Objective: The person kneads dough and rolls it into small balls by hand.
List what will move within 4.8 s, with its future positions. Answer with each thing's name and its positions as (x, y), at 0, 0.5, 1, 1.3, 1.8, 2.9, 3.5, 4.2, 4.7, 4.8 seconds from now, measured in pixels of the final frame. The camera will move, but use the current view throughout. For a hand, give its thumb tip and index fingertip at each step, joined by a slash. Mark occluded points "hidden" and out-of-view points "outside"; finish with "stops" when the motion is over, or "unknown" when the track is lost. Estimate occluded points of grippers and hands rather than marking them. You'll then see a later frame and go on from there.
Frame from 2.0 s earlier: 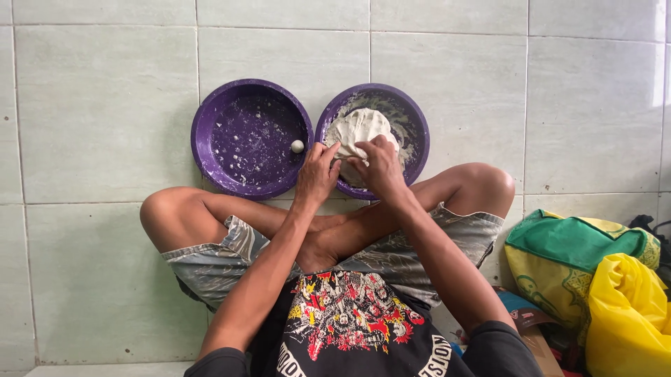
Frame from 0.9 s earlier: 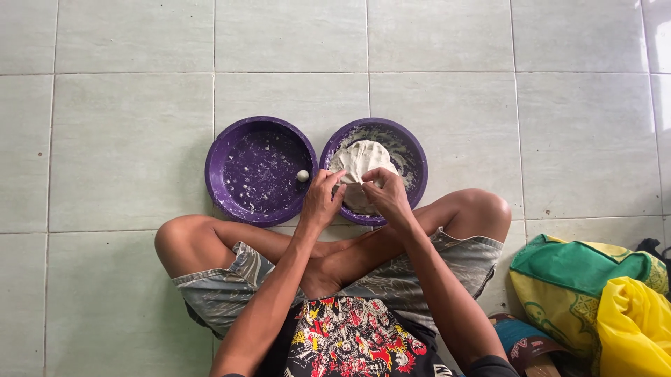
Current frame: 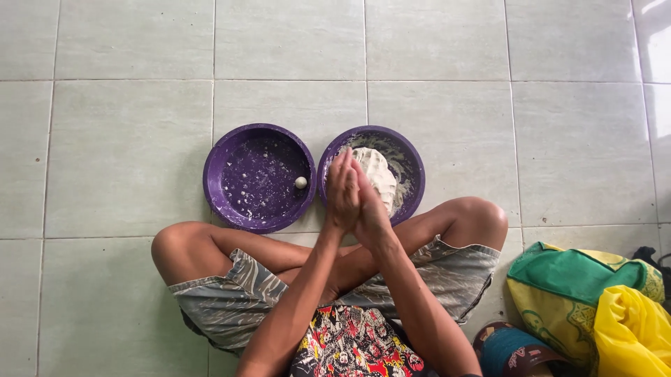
small white dough ball: hidden hidden hidden hidden hidden (369, 220) (358, 216) (348, 224) (358, 220) (360, 218)
left hand: (350, 170)/(350, 147) (370, 202)/(363, 163) (362, 187)/(358, 148) (365, 205)/(361, 163) (353, 206)/(348, 169) (352, 200)/(359, 162) (347, 187)/(351, 151) (318, 183)/(328, 131) (345, 199)/(352, 156) (345, 202)/(353, 159)
right hand: (359, 179)/(358, 160) (385, 175)/(369, 158) (389, 186)/(373, 163) (391, 184)/(376, 159) (397, 180)/(382, 151) (396, 178)/(384, 155) (400, 175)/(380, 146) (373, 195)/(348, 167) (387, 185)/(362, 154) (391, 182)/(368, 150)

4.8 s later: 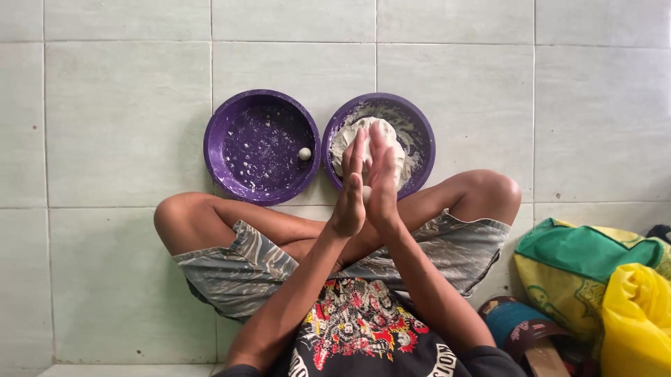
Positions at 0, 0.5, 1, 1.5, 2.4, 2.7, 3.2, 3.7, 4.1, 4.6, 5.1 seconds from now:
small white dough ball: (366, 193) (355, 199) (365, 202) (364, 201) (364, 199) (368, 200) (374, 201) (360, 203) (348, 198) (333, 202) (334, 186)
left hand: (351, 175)/(359, 129) (341, 169)/(344, 126) (348, 174)/(352, 132) (341, 172)/(344, 132) (355, 183)/(358, 138) (350, 176)/(351, 132) (359, 191)/(363, 142) (344, 201)/(353, 147) (331, 198)/(341, 152) (316, 180)/(320, 138) (333, 194)/(327, 165)
right hand: (401, 154)/(376, 120) (378, 167)/(362, 141) (389, 160)/(376, 133) (381, 167)/(361, 134) (402, 160)/(383, 130) (379, 183)/(363, 156) (395, 185)/(374, 152) (386, 168)/(368, 136) (378, 151)/(362, 120) (369, 150)/(353, 123) (381, 122)/(366, 104)

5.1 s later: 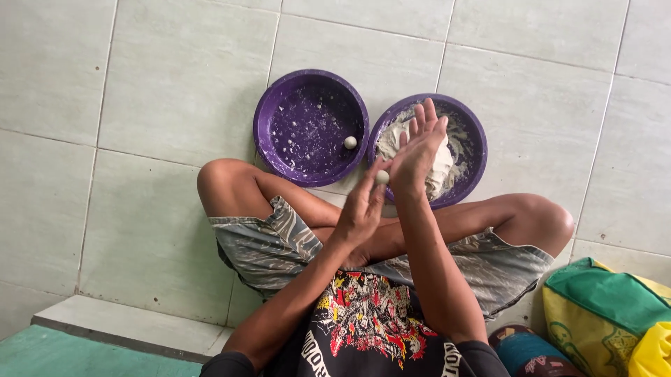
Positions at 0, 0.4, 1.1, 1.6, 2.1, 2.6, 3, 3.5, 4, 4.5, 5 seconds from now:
small white dough ball: (382, 178) (330, 151) (345, 150) stops
left hand: (382, 186)/(381, 154) (346, 144)/(337, 148) (346, 152)/(338, 145) (397, 167)/(406, 138) (394, 170)/(404, 143) (395, 171)/(406, 142) (394, 174)/(405, 142) (394, 175)/(406, 143) (394, 175)/(404, 143) (405, 168)/(401, 134) (398, 154)/(401, 135)
right hand: (448, 121)/(432, 100) (415, 131)/(389, 116) (441, 127)/(418, 115) (407, 167)/(406, 158) (424, 170)/(425, 158) (419, 188)/(414, 178) (408, 175)/(415, 172) (411, 176)/(414, 170) (444, 161)/(432, 154) (419, 170)/(417, 168) (443, 141)/(435, 150)

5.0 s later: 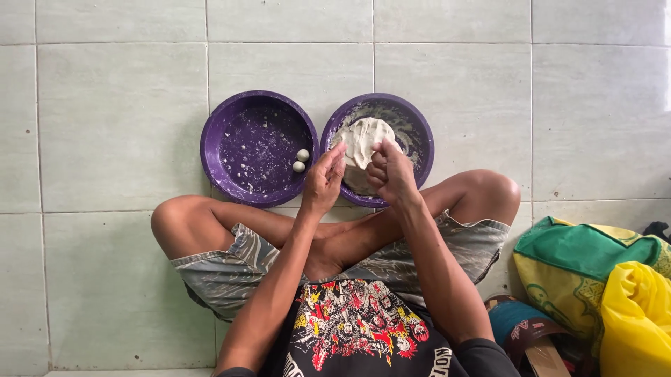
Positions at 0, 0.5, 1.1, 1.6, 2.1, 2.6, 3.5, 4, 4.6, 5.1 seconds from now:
small white dough ball: hidden hidden hidden (324, 169) (339, 165) (339, 165) (337, 166) hidden hidden (373, 173)
left hand: (344, 160)/(343, 140) (362, 150)/(367, 135) (320, 145)/(328, 158) (302, 145)/(337, 148) (312, 146)/(351, 148) (328, 156)/(324, 137) (330, 153)/(344, 155) (344, 162)/(354, 152) (349, 164)/(353, 153) (367, 175)/(359, 152)
right hand: (384, 139)/(379, 148) (413, 136)/(380, 124) (358, 172)/(359, 157) (354, 187)/(349, 183) (339, 179)/(329, 169) (364, 172)/(363, 166) (362, 175)/(360, 173) (351, 167)/(355, 163) (355, 167)/(354, 153) (370, 157)/(372, 134)

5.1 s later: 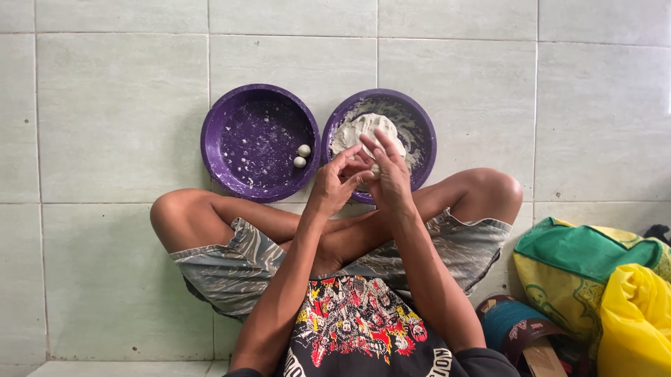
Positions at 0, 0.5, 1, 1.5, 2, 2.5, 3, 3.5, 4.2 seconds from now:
left hand: (370, 172)/(362, 148) (346, 148)/(347, 122) (343, 176)/(340, 133) (347, 176)/(344, 132) (339, 163)/(335, 123) (350, 178)/(344, 135) (348, 166)/(345, 121) (363, 176)/(361, 127) (350, 165)/(346, 119)
right hand: (374, 153)/(375, 130) (366, 166)/(355, 143) (374, 156)/(351, 123) (369, 157)/(350, 129) (371, 159)/(355, 134) (382, 147)/(363, 120) (364, 156)/(345, 131) (400, 147)/(383, 117) (396, 152)/(380, 119)

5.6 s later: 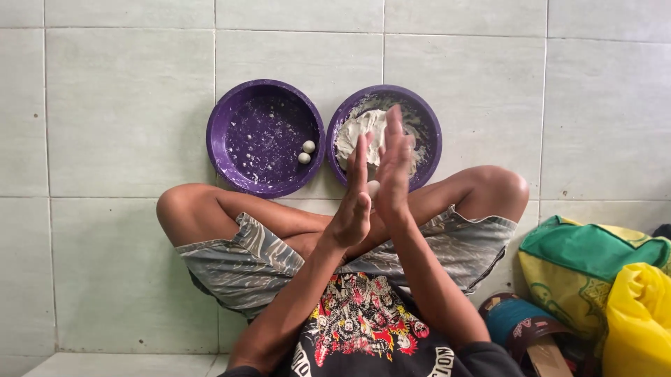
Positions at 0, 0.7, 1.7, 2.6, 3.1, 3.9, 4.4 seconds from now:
small white dough ball: (373, 188) (381, 189) hidden hidden (371, 193) (353, 197) (355, 200)
left hand: (359, 192)/(363, 133) (370, 193)/(378, 131) (365, 182)/(368, 125) (359, 178)/(362, 122) (357, 177)/(359, 123) (336, 169)/(344, 110) (342, 182)/(345, 126)
right hand: (416, 150)/(398, 110) (411, 148)/(398, 120) (388, 151)/(376, 123) (403, 155)/(382, 115) (403, 145)/(383, 107) (379, 172)/(356, 138) (391, 175)/(370, 132)

